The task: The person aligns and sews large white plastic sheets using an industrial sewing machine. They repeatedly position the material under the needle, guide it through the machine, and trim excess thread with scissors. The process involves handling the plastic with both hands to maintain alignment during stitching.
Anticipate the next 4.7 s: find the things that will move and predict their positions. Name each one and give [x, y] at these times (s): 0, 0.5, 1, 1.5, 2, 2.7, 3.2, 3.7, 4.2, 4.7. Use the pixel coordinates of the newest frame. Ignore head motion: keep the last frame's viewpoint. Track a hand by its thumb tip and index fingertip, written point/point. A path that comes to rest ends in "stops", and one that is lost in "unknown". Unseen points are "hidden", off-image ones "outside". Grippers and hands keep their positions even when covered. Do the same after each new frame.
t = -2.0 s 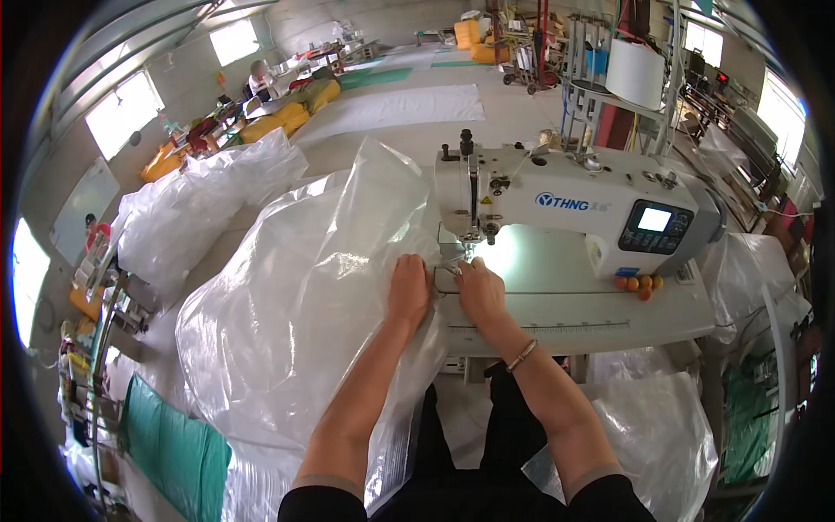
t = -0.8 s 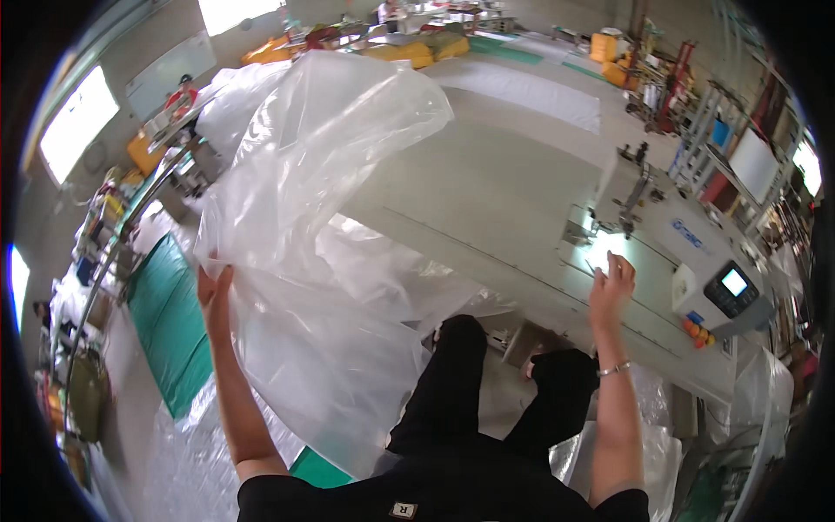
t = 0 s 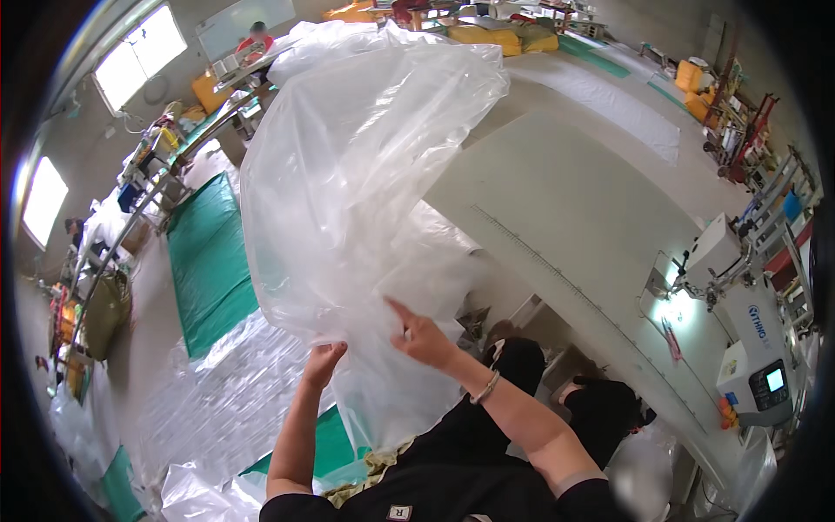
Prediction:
large translucent plastic sheet: [359, 222] [328, 290] [367, 380] [432, 441] [433, 438] [435, 436] [477, 428] [584, 335] [555, 326] [574, 342]
left hand: [345, 342]/[343, 327] [181, 355]/[173, 358] [381, 325]/[385, 282] [382, 456]/[389, 437] [403, 441]/[403, 423] [387, 421]/[385, 417] [408, 424]/[406, 425] [375, 7]/[370, 3] [472, 190]/[470, 169] [628, 354]/[650, 334]
right hand: [402, 338]/[400, 301] [583, 373]/[584, 368] [611, 496]/[605, 495] [677, 455]/[672, 462] [669, 459]/[668, 459] [663, 460]/[672, 447] [657, 478]/[664, 468] [678, 472]/[688, 467] [638, 453]/[658, 437] [622, 453]/[643, 443]

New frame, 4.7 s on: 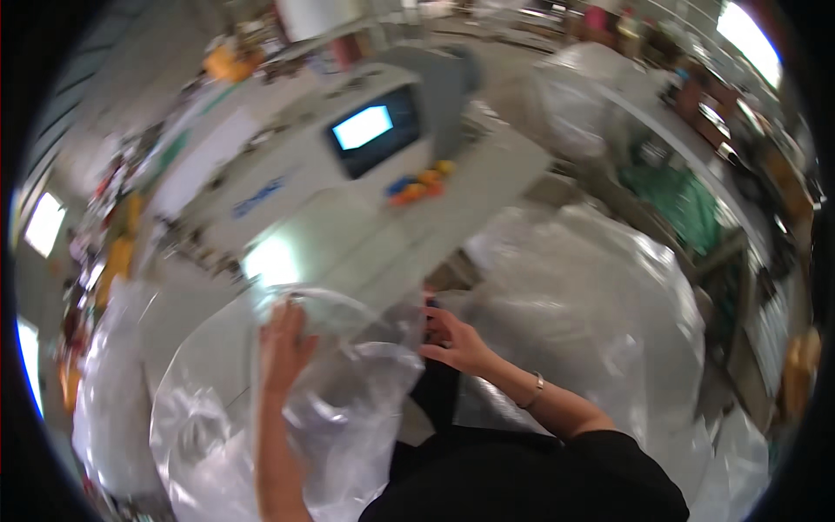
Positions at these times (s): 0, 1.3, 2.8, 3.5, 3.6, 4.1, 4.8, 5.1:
large translucent plastic sheet: [280, 411] [224, 488] [160, 499] [237, 503] [236, 501] [233, 489] [225, 473] [223, 474]
small translucent plastic sheet: [587, 320] [417, 264] [353, 394] [387, 393] stops
left hand: [312, 340]/[298, 308] [206, 467]/[196, 447] [162, 432]/[153, 416] [267, 410]/[270, 399] [266, 409]/[271, 401] [272, 406]/[272, 393] [284, 416]/[286, 406] [284, 412]/[285, 402]
right hand: [425, 351]/[427, 312] [293, 364]/[279, 337] [268, 448]/[262, 444] [278, 311]/[283, 309] [261, 313]/[269, 320] [232, 62]/[245, 81] [142, 108]/[152, 130] [133, 89]/[136, 112]

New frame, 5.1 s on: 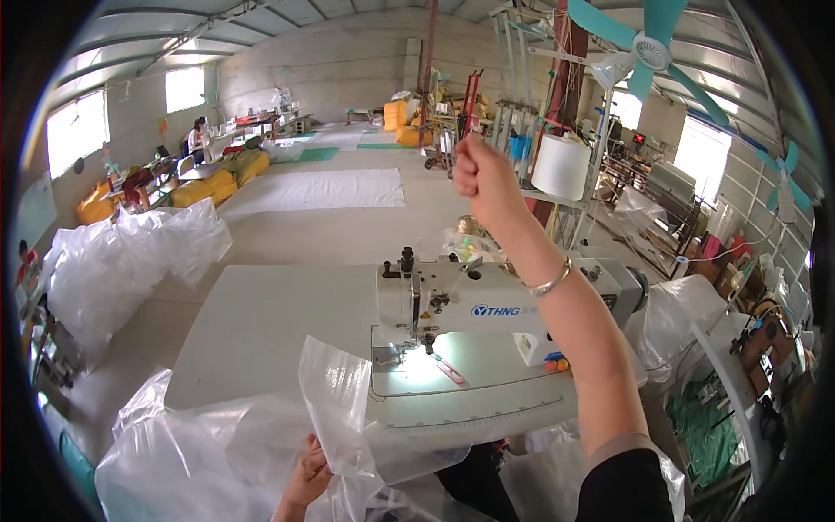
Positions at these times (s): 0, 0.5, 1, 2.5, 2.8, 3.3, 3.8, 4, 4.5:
large translucent plastic sheet: [222, 463] [222, 459] [224, 460] [287, 505] [298, 511] [302, 521] outside outside outside
small translucent plastic sheet: [411, 489] [411, 489] [411, 489] [420, 506] [420, 502] [399, 507] [385, 512] [387, 515] [404, 504]
left hand: [337, 461]/[346, 455] [331, 466]/[341, 461] [339, 468]/[349, 461] [404, 401]/[405, 391] [415, 403]/[409, 377] [387, 363]/[384, 360] [282, 327]/[291, 323] [245, 313]/[256, 309] [156, 390]/[161, 384]
right hand: [467, 136]/[456, 157] [450, 176]/[436, 194] [478, 199]/[482, 201] [431, 402]/[437, 405] [442, 380]/[439, 380] [416, 424]/[412, 416] [349, 444]/[321, 439] [318, 500]/[313, 508] [412, 434]/[436, 435]

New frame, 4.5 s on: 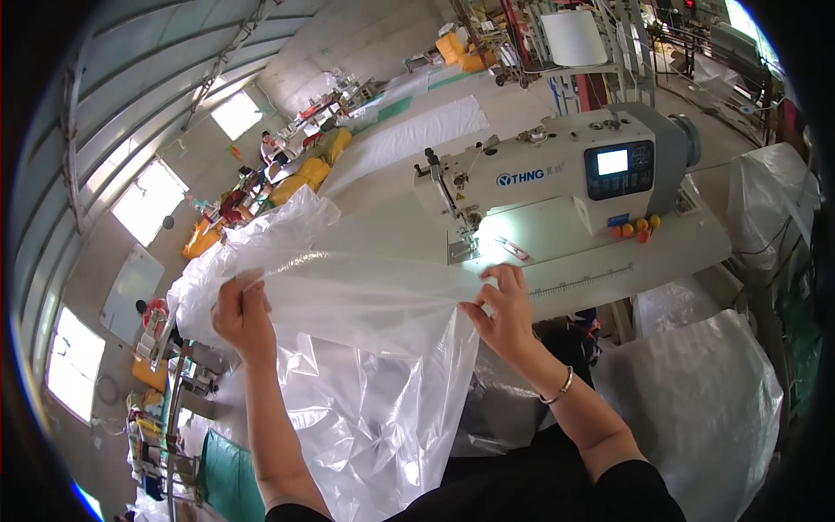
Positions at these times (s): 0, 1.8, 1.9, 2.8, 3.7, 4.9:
large translucent plastic sheet: [346, 378] [405, 385] [405, 385] [408, 383] [394, 380] [388, 354]
small translucent plastic sheet: [489, 391] [489, 391] [489, 391] [492, 388] [496, 386] [485, 373]
left hand: [253, 280]/[255, 274] [478, 274]/[474, 283] [477, 272]/[474, 281] [478, 267]/[473, 279] [487, 293]/[482, 273] [480, 280]/[477, 260]
right hand: [466, 302]/[485, 301] [483, 300]/[482, 276] [482, 304]/[482, 280] [482, 290]/[482, 277] [499, 285]/[491, 277] [491, 222]/[496, 224]

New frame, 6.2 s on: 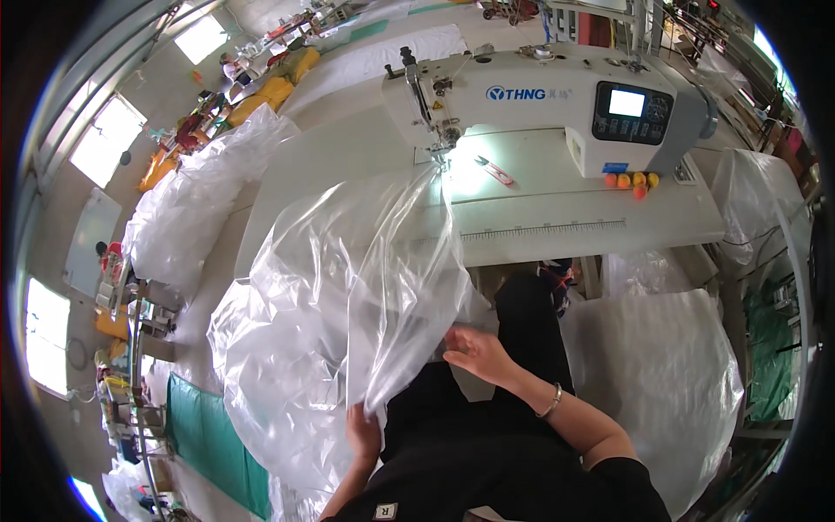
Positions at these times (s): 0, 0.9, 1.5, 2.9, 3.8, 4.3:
large translucent plastic sheet: [333, 320] [320, 357] [323, 350] [318, 346] [339, 316] [343, 297]
small translucent plastic sheet: [457, 307] [457, 307] [438, 312] [423, 328] [436, 328] [447, 326]
left hand: [378, 413]/[363, 398] [407, 423]/[392, 389] [391, 397]/[372, 383] [443, 409]/[441, 408] [370, 374]/[348, 351] [340, 315]/[341, 317]
right hand: [449, 352]/[449, 337] [401, 482]/[389, 461] [459, 347]/[464, 339] [418, 354]/[407, 348] [463, 294]/[462, 265] [456, 235]/[461, 232]

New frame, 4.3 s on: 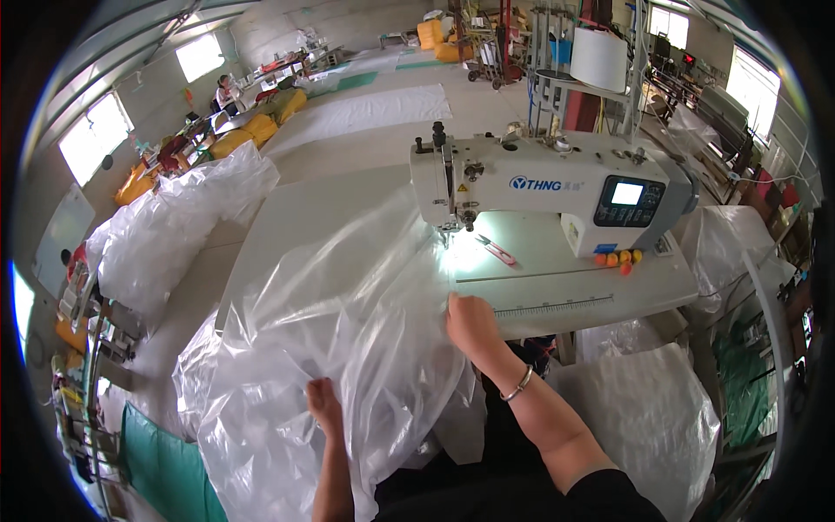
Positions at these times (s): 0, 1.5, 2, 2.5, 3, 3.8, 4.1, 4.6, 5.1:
large translucent plastic sheet: [333, 365] [321, 405] [331, 393] [333, 420] [321, 421] [316, 387] [319, 371] [316, 345] [319, 333]
small translucent plastic sheet: [444, 398] [462, 399] [462, 399] [459, 425] [422, 418] [424, 390] [413, 372] [409, 331] [410, 300]
left hand: [326, 381]/[327, 384] [325, 495]/[335, 488] [422, 470]/[420, 458] [430, 477]/[436, 464] [417, 464]/[424, 462] [454, 482]/[459, 472] [440, 463]/[444, 454] [436, 402]/[438, 398] [452, 353]/[451, 348]
right hand: [451, 310]/[456, 308] [406, 505]/[396, 508] [445, 473]/[445, 466] [473, 463]/[479, 456] [445, 466]/[439, 459] [456, 291]/[462, 288] [455, 305]/[460, 300] [456, 290]/[459, 288] [452, 275]/[454, 273]

